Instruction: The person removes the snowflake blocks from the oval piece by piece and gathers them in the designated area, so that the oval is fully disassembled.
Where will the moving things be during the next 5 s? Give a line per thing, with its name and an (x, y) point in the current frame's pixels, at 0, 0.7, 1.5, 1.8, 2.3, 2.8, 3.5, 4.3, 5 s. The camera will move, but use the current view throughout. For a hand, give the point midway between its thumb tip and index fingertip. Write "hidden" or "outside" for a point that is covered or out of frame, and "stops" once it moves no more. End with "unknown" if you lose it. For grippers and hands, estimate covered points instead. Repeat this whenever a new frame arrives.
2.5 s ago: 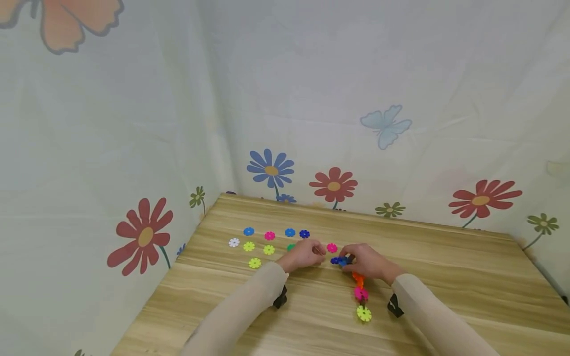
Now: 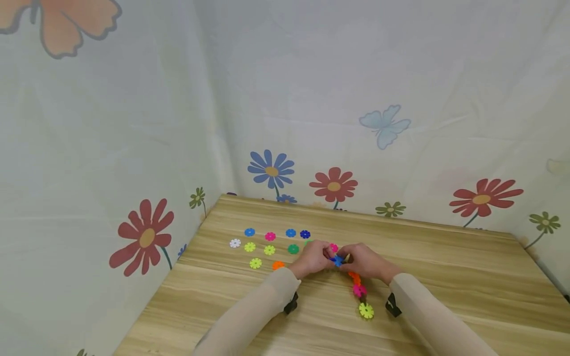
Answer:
dark blue snowflake block: (330, 259) (329, 258) (321, 265) (320, 266) (319, 263) (321, 260) (324, 260) (324, 260) hidden
left hand: (327, 260) (325, 260) (315, 266) (313, 265) (311, 261) (313, 258) (314, 255) (320, 260) (324, 262)

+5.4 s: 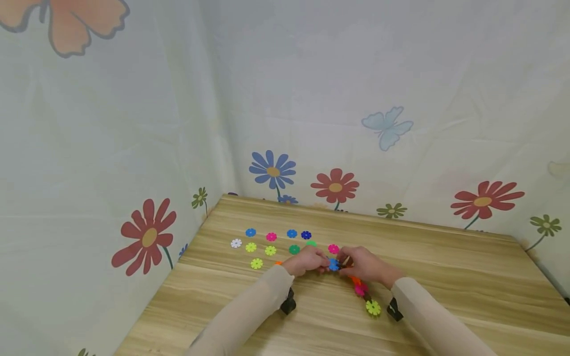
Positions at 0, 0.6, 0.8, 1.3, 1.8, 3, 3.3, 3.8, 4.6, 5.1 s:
light blue snowflake block: (334, 264) (332, 264) (332, 264) (331, 266) (329, 267) (328, 264) (326, 263) (324, 261) (308, 261) (303, 272)
orange snowflake block: (354, 279) (349, 268) (348, 267) stops
left hand: (323, 262) (322, 261) (322, 262) (323, 263) (324, 262) (323, 261) (324, 261) (322, 260) (302, 260) (297, 267)

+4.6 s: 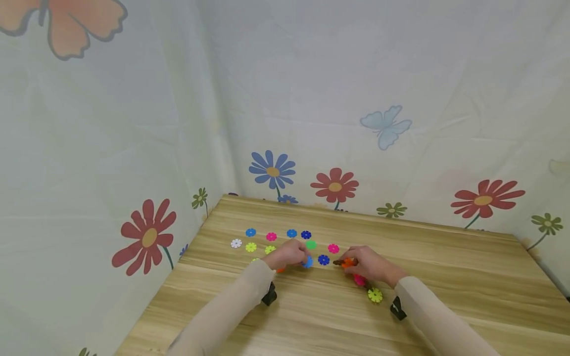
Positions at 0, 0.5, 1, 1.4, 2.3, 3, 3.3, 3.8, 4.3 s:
light blue snowflake block: (307, 261) (303, 272) (303, 270) (306, 265) stops
left hand: (302, 259) (297, 267) (296, 265) (298, 261) (317, 259) (324, 262) (325, 261) stops

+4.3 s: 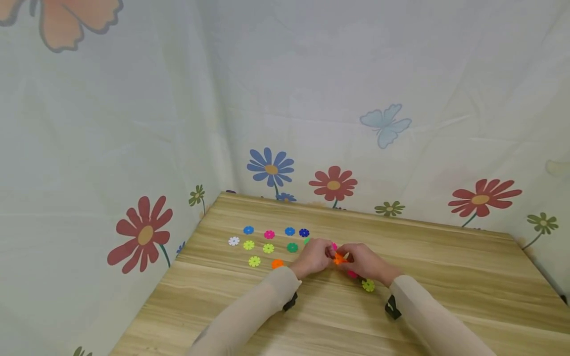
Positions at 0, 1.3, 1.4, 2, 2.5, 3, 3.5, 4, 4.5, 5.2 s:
brown snowflake block: (330, 256) (320, 254) (317, 253) (299, 261) (293, 274) (297, 280) stops
left hand: (327, 257) (316, 254) (312, 253) (295, 262) (290, 271) (291, 268) (306, 257) (324, 259) (328, 263) (323, 257)

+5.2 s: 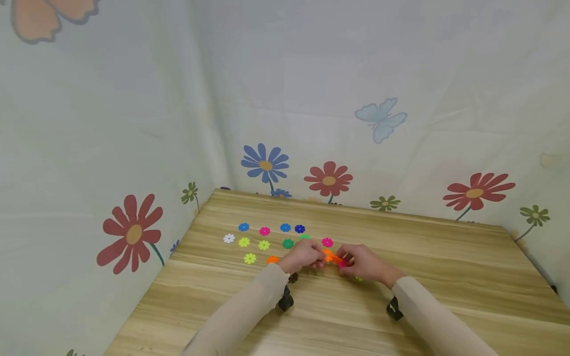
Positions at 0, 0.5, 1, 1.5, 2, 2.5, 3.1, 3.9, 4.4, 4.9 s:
orange snowflake block: (329, 255) (326, 254) (325, 255) (320, 253) (318, 263) (323, 272) stops
left hand: (319, 254) (320, 255) (319, 253) (315, 251) (314, 260) (317, 270) (320, 267) (322, 253) stops

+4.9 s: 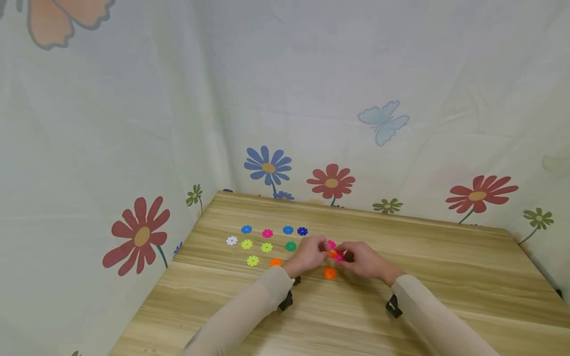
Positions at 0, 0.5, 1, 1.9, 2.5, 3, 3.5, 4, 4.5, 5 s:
orange snowflake block: (333, 254) (331, 253) (331, 253) (330, 253) (326, 255) (321, 260) (318, 274) (317, 284) (320, 288) (320, 289)
left hand: (322, 252) (321, 251) (325, 253) (324, 254) (321, 257) (318, 259) (315, 269) (313, 281) (314, 285) (316, 269)

